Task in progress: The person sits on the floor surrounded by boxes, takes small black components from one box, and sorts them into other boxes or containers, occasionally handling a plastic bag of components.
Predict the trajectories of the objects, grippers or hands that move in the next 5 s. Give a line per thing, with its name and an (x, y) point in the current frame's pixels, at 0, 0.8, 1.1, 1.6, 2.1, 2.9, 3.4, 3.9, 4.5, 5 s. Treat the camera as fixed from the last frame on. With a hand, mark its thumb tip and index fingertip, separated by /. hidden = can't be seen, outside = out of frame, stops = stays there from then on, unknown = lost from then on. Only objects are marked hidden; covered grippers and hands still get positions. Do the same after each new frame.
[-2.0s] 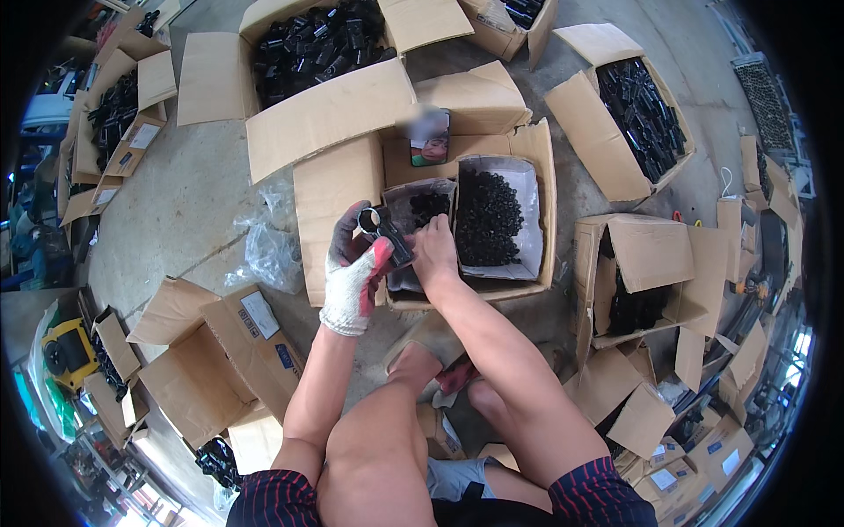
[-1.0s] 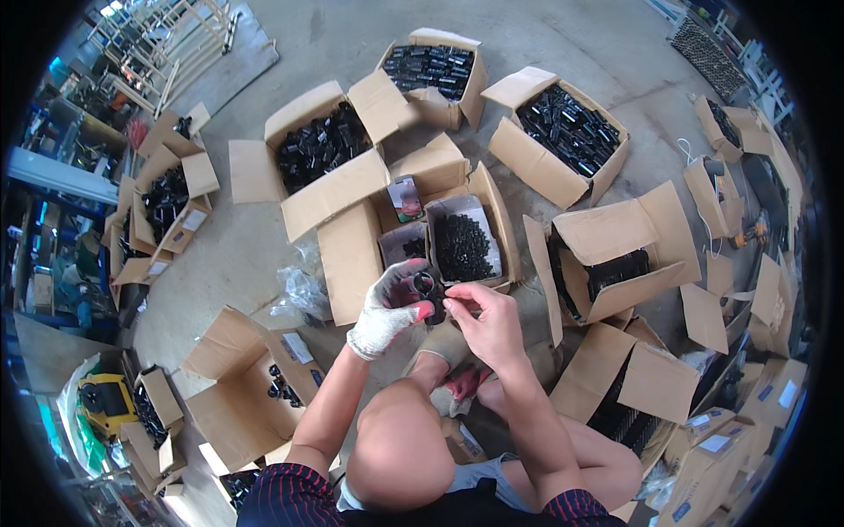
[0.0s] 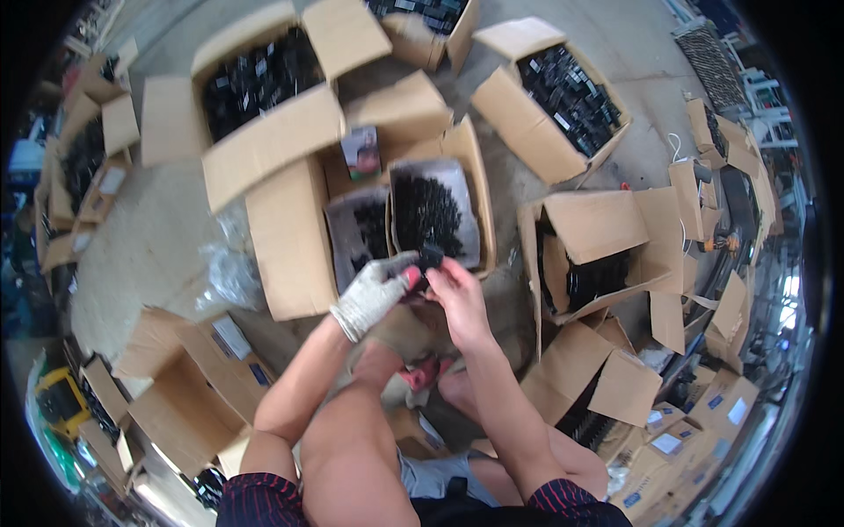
black metal pipe clamp: (425, 265) (376, 252) (375, 253) (384, 250) (382, 248) (382, 247) (383, 248) (386, 248) (392, 251) (391, 253)
small black nut: hidden hidden (416, 223) (394, 254) (394, 254) (395, 254) (397, 254) (401, 253) (408, 265) (404, 263)
left hand: (416, 273)/(420, 258) (377, 268)/(376, 268) (377, 269)/(374, 268) (388, 268)/(380, 265) (388, 268)/(380, 265) (389, 264)/(379, 264) (391, 263)/(380, 257) (394, 266)/(379, 248) (398, 273)/(387, 254) (393, 271)/(383, 267)
right hand: (428, 273)/(427, 260) (428, 220)/(433, 212) (420, 224)/(421, 218) (399, 259)/(398, 251) (402, 260)/(402, 249) (403, 258)/(402, 248) (404, 257)/(405, 249) (404, 250)/(409, 251) (408, 268)/(417, 267) (405, 270)/(408, 258)

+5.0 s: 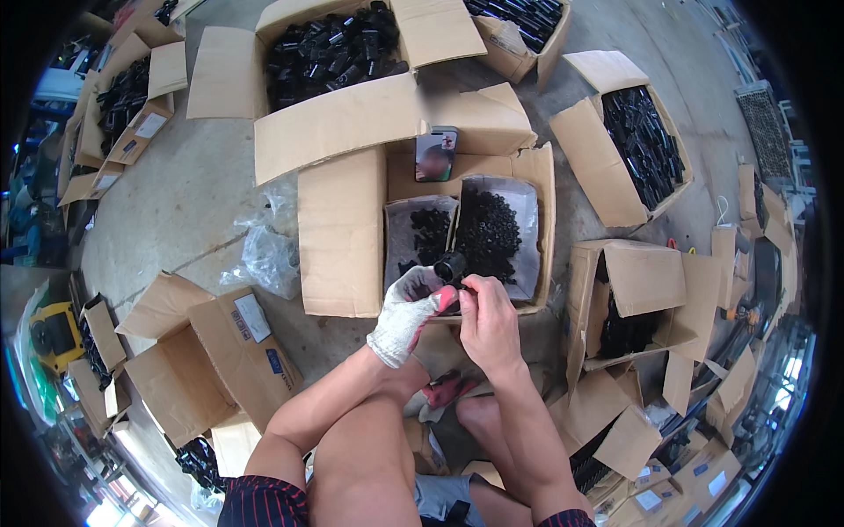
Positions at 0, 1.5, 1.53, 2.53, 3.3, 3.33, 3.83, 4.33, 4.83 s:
black metal pipe clamp: (450, 273) (267, 354) (219, 362) (233, 316) hidden hidden hidden hidden hidden
cardboard box with a few assembled clamps: (200, 369) (200, 369) (200, 369) (215, 373) (216, 338) (225, 338) stops
left hand: (447, 292)/(437, 285) (266, 380)/(261, 354) (215, 392)/(214, 371) (290, 334)/(265, 331) (266, 302)/(262, 297) (263, 308)/(257, 301) (447, 311)/(443, 259) (546, 365)/(562, 319) (569, 374)/(587, 329)
right hand: (461, 294)/(467, 282) (482, 315)/(468, 344) (479, 319)/(465, 349) (394, 318)/(400, 306) (433, 323)/(440, 299) (452, 331)/(460, 309) (607, 380)/(613, 378) (646, 295)/(661, 267) (600, 302)/(615, 279)

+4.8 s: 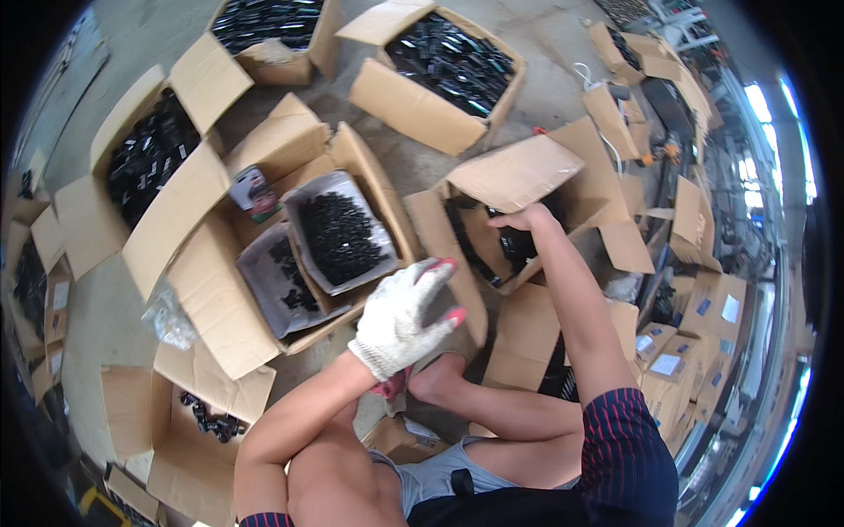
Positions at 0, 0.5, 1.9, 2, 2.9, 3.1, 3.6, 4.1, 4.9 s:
left hand: (457, 316)/(450, 266) (429, 329)/(420, 286) (493, 270)/(429, 275) (492, 252)/(434, 266) (486, 246)/(449, 254) (478, 214)/(449, 246) (522, 257)/(473, 214) (546, 283)/(514, 267) (519, 256)/(516, 251)
right hand: (491, 225)/(497, 196) (505, 216)/(505, 206) (574, 288)/(589, 271) (581, 276)/(608, 261) (581, 263)/(579, 256) (576, 264)/(576, 257) (577, 254)/(570, 251) (552, 247)/(547, 245) (557, 260)/(551, 231)

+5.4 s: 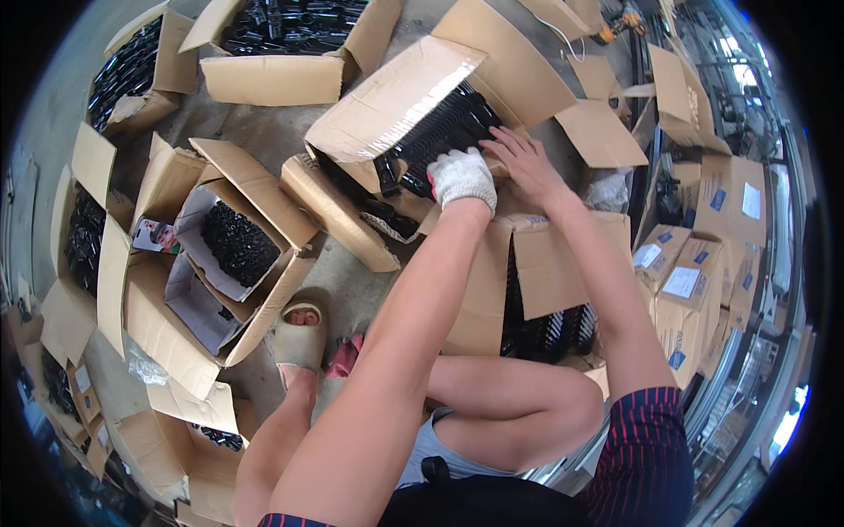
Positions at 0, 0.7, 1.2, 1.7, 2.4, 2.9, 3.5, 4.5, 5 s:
cardboard box of stacked clamp halves: (415, 155) (424, 144) (429, 141) (418, 152) (413, 147) (402, 148) (409, 151) (423, 153) (404, 146)
left hand: (490, 179)/(468, 162) (474, 179)/(465, 166) (482, 191)/(466, 169) (475, 199)/(473, 186) (347, 124)/(308, 58) (340, 121)/(325, 76) (347, 121)/(347, 75) (354, 110)/(341, 117) (285, 211)/(265, 166)
right hand: (508, 178)/(490, 146) (527, 191)/(545, 153) (516, 176)/(524, 149) (505, 179)/(497, 168) (387, 75)/(336, 12) (352, 84)/(339, 31) (368, 44)/(370, 41) (377, 57)/(393, 70) (397, 113)/(409, 112)

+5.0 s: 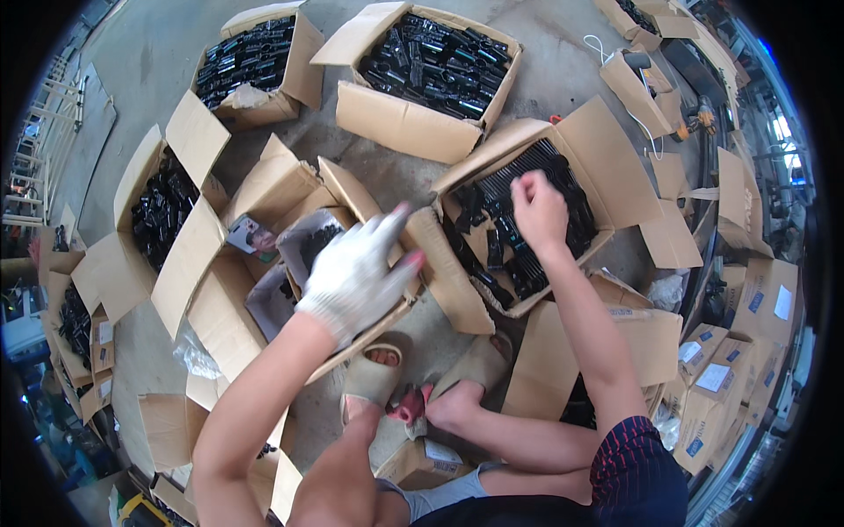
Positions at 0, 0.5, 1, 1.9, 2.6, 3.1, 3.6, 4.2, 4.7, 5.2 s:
black metal clamp half: hidden (489, 269) (385, 299) (311, 350) (289, 366) (301, 365) (275, 383) (264, 364) (280, 363) (292, 360)
black metal clamp half: hidden hidden hidden (458, 236) (311, 349) (308, 358) (278, 377) (269, 360) (284, 357) (296, 355)
left hand: (417, 260)/(401, 210) (380, 391)/(372, 350) (396, 320)/(400, 290) (318, 362)/(304, 323) (303, 384)/(279, 341) (316, 382)/(287, 344) (274, 389)/(258, 361) (263, 370)/(246, 345) (280, 375)/(263, 333) (297, 375)/(272, 331)
right hand: (513, 186)/(520, 186) (479, 270)/(489, 262) (402, 303)/(396, 302) (461, 249)/(464, 239) (323, 372)/(316, 350) (324, 376)/(317, 359) (304, 323)/(300, 316) (298, 309)/(299, 303) (285, 356)/(281, 345) (303, 356)/(296, 347)

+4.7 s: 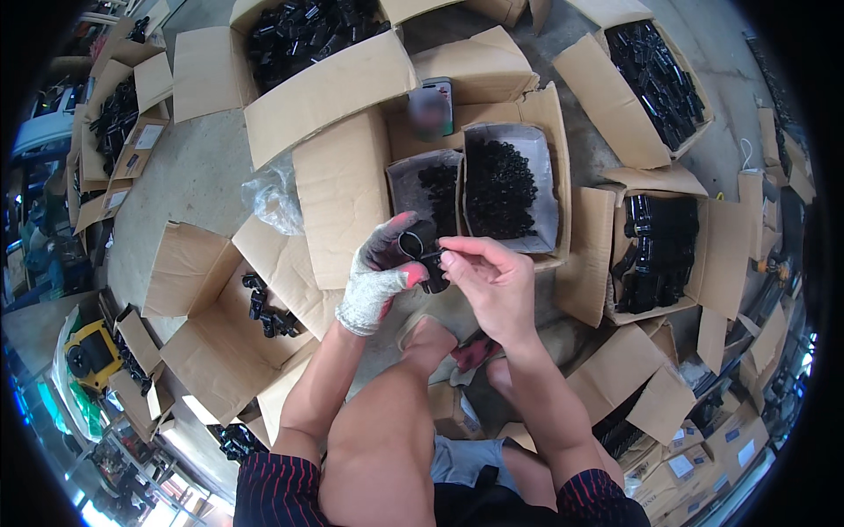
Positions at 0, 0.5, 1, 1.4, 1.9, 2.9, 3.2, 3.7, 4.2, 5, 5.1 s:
black metal clamp half: (419, 258) (438, 262) (446, 269) (442, 260) (450, 246) (431, 219) (435, 219) (439, 228) (448, 225) stops
black metal clamp half: (429, 254) (447, 259) (457, 266) (453, 257) (459, 243) (439, 213) (443, 214) (447, 223) (454, 220) stops
small black bolt: (434, 254) (454, 258) (469, 268) hidden hidden hidden hidden hidden hidden hidden hidden
small black nut: hidden hidden hidden hidden hidden (498, 196) (458, 228) (457, 230) (465, 230) stops
left hand: (418, 274)/(406, 213) (439, 282)/(425, 218) (452, 305)/(444, 241) (453, 287)/(437, 227) (448, 258)/(432, 219) (437, 240)/(434, 234) (448, 242)/(437, 233) (448, 244)/(437, 231) (453, 243)/(442, 230) (457, 248)/(443, 232) (458, 250)/(444, 234)
right hand: (447, 257)/(443, 242) (463, 266)/(461, 252) (475, 275)/(471, 263) (463, 283)/(463, 253) (464, 266)/(460, 237) (499, 203)/(500, 197) (467, 235)/(469, 221) (466, 236)/(465, 222) (471, 236)/(472, 224) (466, 233)/(474, 235) (467, 233)/(474, 240)

